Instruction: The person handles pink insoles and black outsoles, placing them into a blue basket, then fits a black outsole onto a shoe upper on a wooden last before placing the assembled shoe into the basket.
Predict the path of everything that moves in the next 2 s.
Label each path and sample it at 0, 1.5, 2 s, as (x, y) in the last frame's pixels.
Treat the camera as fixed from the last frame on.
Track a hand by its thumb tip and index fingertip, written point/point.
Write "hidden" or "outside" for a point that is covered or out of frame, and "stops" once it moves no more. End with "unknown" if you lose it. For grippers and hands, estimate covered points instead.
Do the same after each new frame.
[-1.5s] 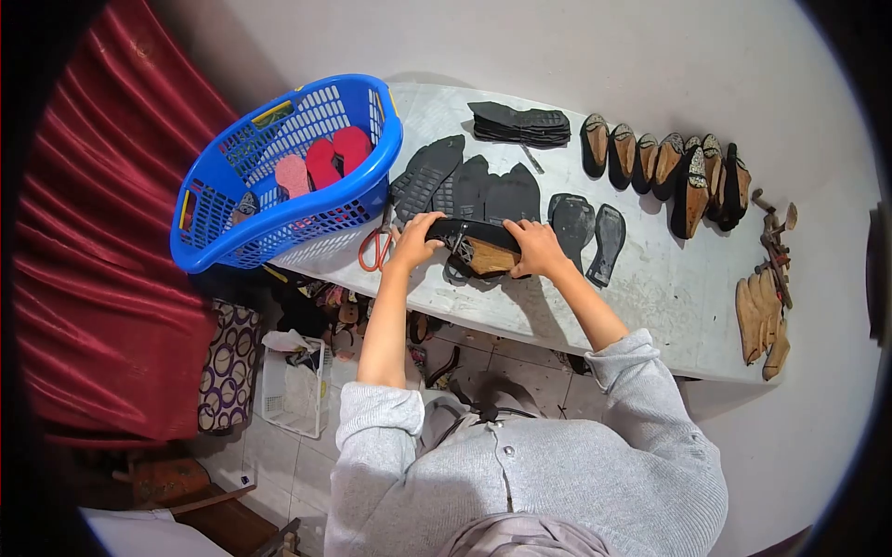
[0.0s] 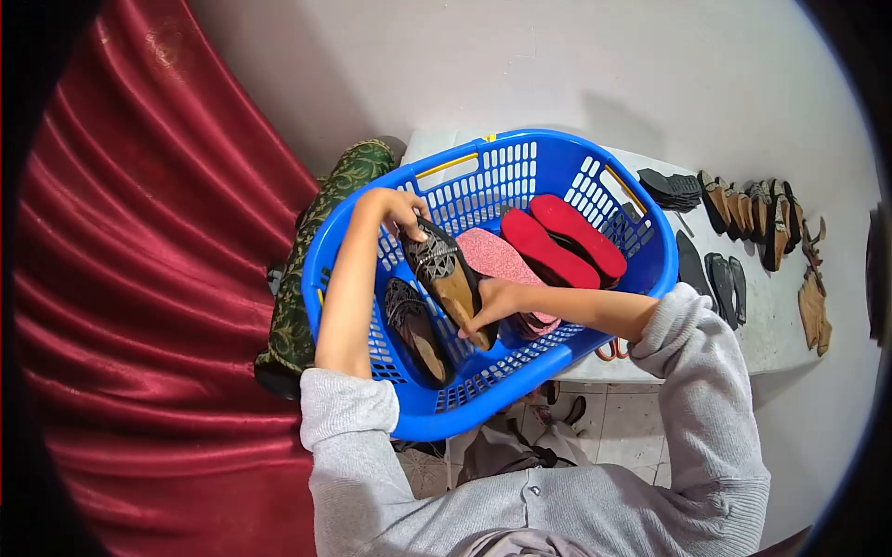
black flat shoe with tan insole: (449, 283) (459, 310) (460, 307)
left hand: (422, 243)/(425, 226) (437, 274)/(428, 259) (435, 269)/(427, 252)
right hand: (464, 336)/(470, 316) (460, 334)/(479, 334) (463, 328)/(473, 331)

